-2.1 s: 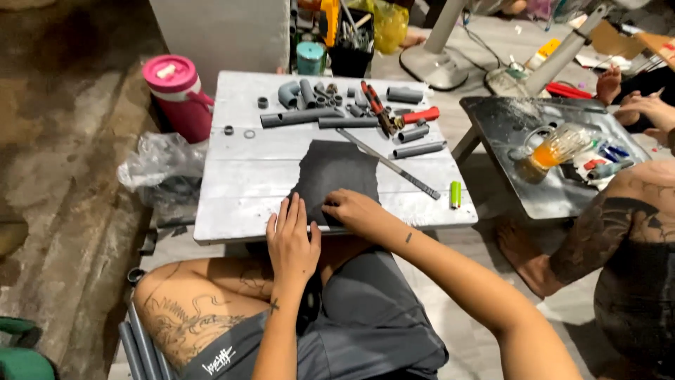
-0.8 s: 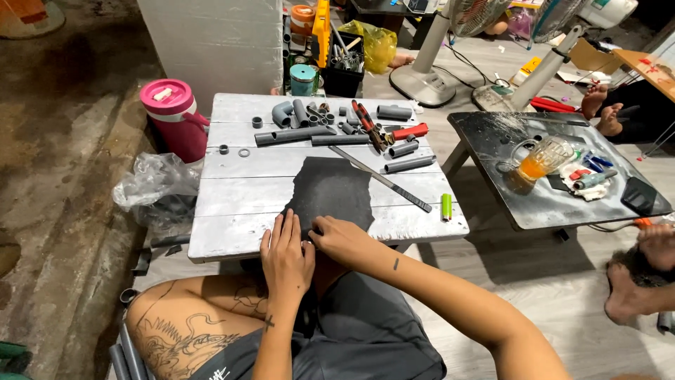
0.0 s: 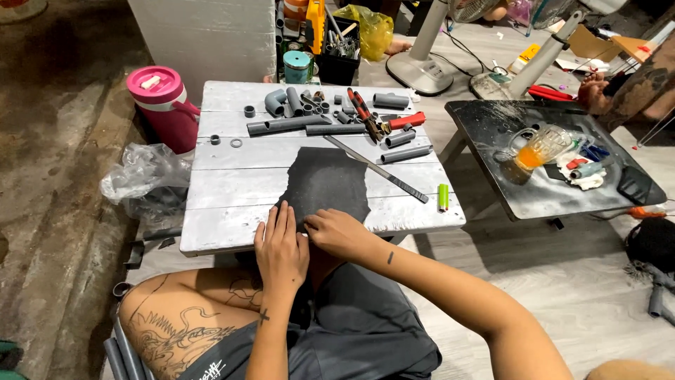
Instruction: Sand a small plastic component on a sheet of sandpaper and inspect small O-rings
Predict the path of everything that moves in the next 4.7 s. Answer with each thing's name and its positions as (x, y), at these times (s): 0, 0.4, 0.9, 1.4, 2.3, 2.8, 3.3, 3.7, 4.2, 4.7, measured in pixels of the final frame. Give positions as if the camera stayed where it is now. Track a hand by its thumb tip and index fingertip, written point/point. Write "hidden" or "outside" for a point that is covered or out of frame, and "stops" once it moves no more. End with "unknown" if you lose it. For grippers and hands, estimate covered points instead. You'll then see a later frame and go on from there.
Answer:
small gray plastic ring: (309, 220) (309, 218) hidden hidden (326, 216) (325, 216) (323, 217) (322, 217) (324, 220) (317, 212)
left hand: (297, 235)/(291, 208) (297, 234)/(291, 207) (297, 235)/(291, 208) (310, 241)/(296, 213) (317, 244)/(302, 214) stops
right hand: (313, 231)/(312, 229) (317, 227)/(309, 225) (322, 233)/(317, 231) (318, 228)/(315, 224) (323, 258)/(307, 213) (317, 244)/(315, 206) (314, 242)/(305, 216) (325, 238)/(324, 215) (321, 237)/(315, 218) (316, 227)/(309, 209)

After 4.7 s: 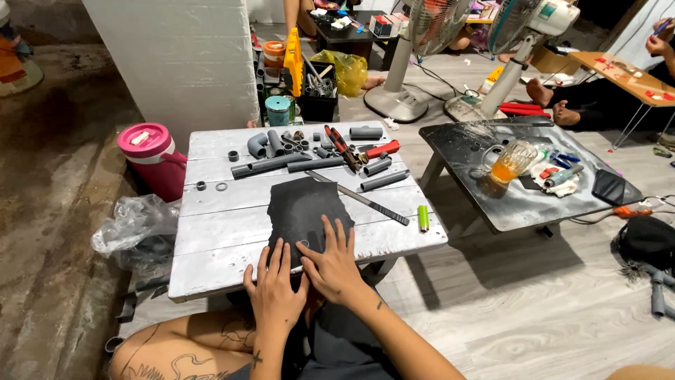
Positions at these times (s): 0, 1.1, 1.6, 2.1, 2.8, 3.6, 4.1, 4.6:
small gray plastic ring: (304, 245) (314, 259) (310, 256) hidden hidden hidden hidden hidden
right hand: (303, 259)/(296, 242) (312, 277)/(304, 260) (308, 274)/(300, 257) (317, 272)/(304, 255) (310, 261)/(305, 257) (320, 247)/(320, 247) (334, 249)/(334, 256) (319, 261)/(321, 264)

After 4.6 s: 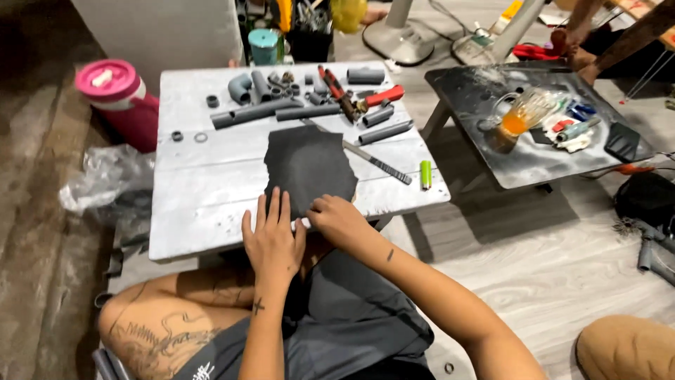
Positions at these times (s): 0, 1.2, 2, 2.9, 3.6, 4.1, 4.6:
right hand: (312, 218)/(315, 222) (306, 173)/(309, 179) (319, 211)/(320, 218) (299, 181)/(302, 183) (289, 218)/(300, 186) (308, 207)/(314, 180) (301, 211)/(303, 191)

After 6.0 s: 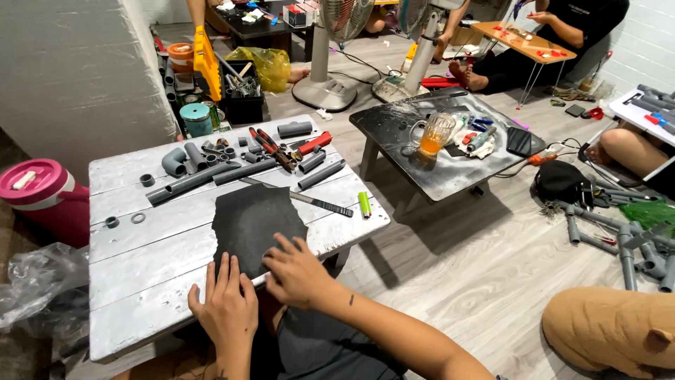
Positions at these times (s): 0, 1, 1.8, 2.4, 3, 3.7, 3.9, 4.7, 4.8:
small gray plastic ring: hidden hidden hidden (248, 243) (220, 272) stops
right hand: (266, 278)/(265, 263) (255, 277)/(247, 255) (277, 280)/(267, 256) (272, 263)/(259, 246) (268, 278)/(263, 249) (240, 277)/(246, 245) (249, 306)/(249, 267) (261, 273)/(269, 243) (248, 300)/(251, 264)

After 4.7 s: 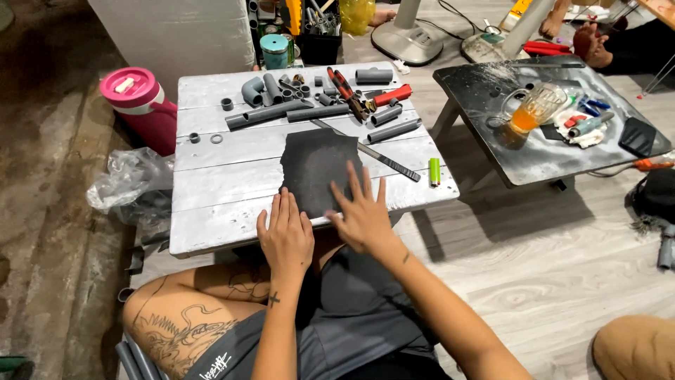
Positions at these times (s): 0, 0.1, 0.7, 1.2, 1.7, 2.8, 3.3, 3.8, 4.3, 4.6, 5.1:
right hand: (321, 212)/(331, 186) (305, 234)/(312, 202) (361, 188)/(358, 171) (352, 194)/(343, 178) (343, 220)/(333, 196) (329, 224)/(320, 202) (325, 228)/(313, 201) (323, 234)/(313, 205) (345, 235)/(335, 204) (321, 190)/(316, 165) (319, 230)/(305, 202)

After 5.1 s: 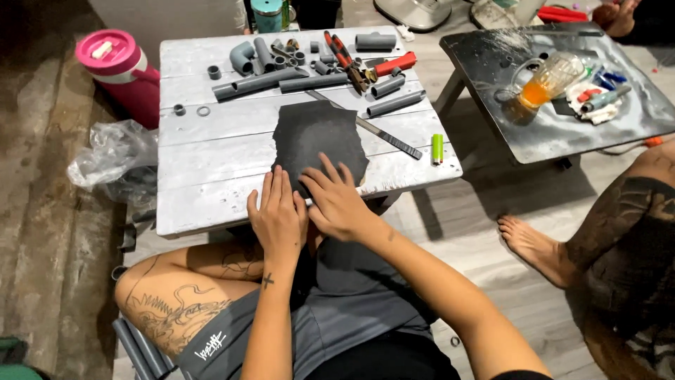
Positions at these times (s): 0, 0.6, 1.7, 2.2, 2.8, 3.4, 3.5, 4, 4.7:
small gray plastic ring: hidden hidden (317, 160) hidden hidden hidden (333, 182) (336, 180) (341, 177)
right hand: (315, 211)/(301, 181) (311, 203)/(301, 170) (323, 184)/(316, 163) (323, 186)/(317, 156) (341, 190)/(335, 157) (341, 214)/(334, 173) (340, 230)/(332, 188) (339, 222)/(335, 182) (355, 203)/(344, 178)

